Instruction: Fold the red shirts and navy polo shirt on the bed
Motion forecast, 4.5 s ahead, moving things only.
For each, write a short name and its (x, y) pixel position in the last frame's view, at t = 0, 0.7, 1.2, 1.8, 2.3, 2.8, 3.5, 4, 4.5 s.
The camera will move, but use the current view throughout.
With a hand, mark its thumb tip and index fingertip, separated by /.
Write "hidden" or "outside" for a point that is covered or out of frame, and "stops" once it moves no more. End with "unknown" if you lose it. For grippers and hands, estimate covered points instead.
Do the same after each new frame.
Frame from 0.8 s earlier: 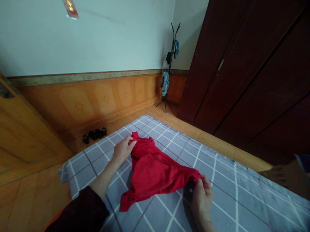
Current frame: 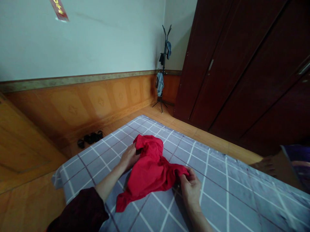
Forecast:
red T-shirt with cartoon eyes: (149, 170) (161, 162) (161, 163) (163, 160) (150, 167) (157, 161) (151, 172) (151, 174) (155, 173)
right hand: (179, 171)/(180, 167) (185, 168)/(182, 173) (184, 167)/(181, 172) (183, 168)/(179, 170) (178, 178)/(176, 174) (185, 167)/(184, 169) (202, 166)/(199, 165) (163, 188)/(161, 180) (186, 172)/(190, 163)

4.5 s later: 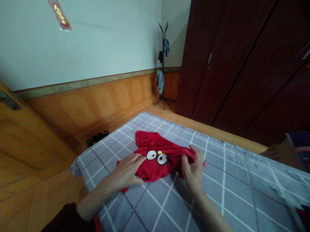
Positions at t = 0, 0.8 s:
left hand: (141, 175)/(147, 161) (147, 156)/(150, 155)
right hand: (184, 154)/(188, 146) (169, 157)/(165, 160)

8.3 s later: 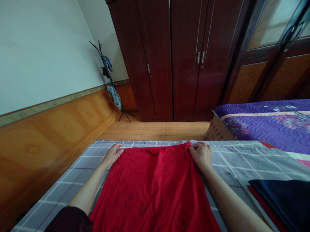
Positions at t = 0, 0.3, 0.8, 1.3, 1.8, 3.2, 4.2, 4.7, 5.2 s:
red T-shirt with cartoon eyes: (155, 192) (156, 192) (154, 193) (154, 193) (156, 192) (147, 214) (153, 205) (153, 205) (153, 208)
left hand: (121, 149)/(123, 147) (125, 152)/(126, 151) (116, 146)/(115, 145) unknown
right hand: (192, 146)/(192, 149) (191, 147)/(192, 150) (194, 146)/(193, 149) (191, 145)/(192, 145) (190, 145)/(192, 143) (174, 154)/(178, 145) (175, 154)/(178, 146) (197, 146)/(195, 149) unknown

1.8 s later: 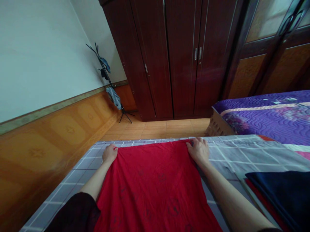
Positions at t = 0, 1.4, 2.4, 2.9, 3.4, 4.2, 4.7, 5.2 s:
red T-shirt with cartoon eyes: (156, 189) (147, 212) (153, 201) (153, 201) (153, 204) (153, 209) (150, 210) (147, 210)
left hand: (117, 147)/(117, 145) (78, 219)/(78, 225) (119, 155)/(115, 150) (119, 173)/(116, 164) (119, 172)/(115, 163) (121, 171)/(119, 163) (167, 187)/(167, 191) (166, 188)/(166, 191)
right hand: (188, 142)/(190, 140) (173, 152)/(177, 143) (173, 152)/(177, 143) (195, 143)/(193, 146) unknown

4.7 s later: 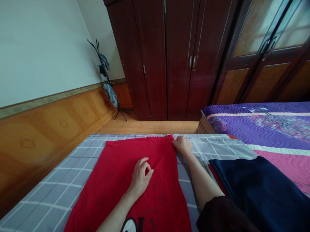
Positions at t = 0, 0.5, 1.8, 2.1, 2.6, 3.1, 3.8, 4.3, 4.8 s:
red T-shirt with cartoon eyes: (136, 187) (129, 187) (71, 210) (67, 211) (68, 181) stops
left hand: (151, 169)/(151, 172) (150, 171)/(150, 172) (151, 170)/(150, 171) (150, 168)/(150, 169) (152, 170)/(152, 165) (154, 171)/(154, 159) (116, 149)/(113, 144) (160, 160)/(158, 145) (152, 150)/(153, 141)
right hand: (176, 142)/(176, 142) (174, 141)/(175, 142) (176, 182)/(176, 186) (186, 179)/(186, 184) (171, 168)/(171, 164) (162, 148)/(164, 143) (157, 149)/(165, 140) (164, 147)/(166, 141) (159, 150)/(159, 143)

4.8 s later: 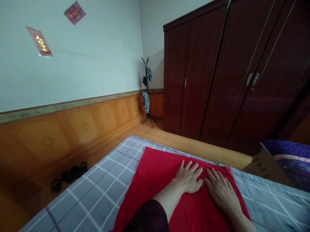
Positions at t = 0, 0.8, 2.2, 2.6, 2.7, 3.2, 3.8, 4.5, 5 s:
red T-shirt with cartoon eyes: (174, 197) (174, 197) (174, 197) outside outside hidden hidden hidden hidden
left hand: (204, 181)/(202, 168) (166, 181)/(166, 165) (126, 229)/(134, 212) unknown
right hand: (208, 182)/(206, 173) (214, 187)/(206, 176) unknown

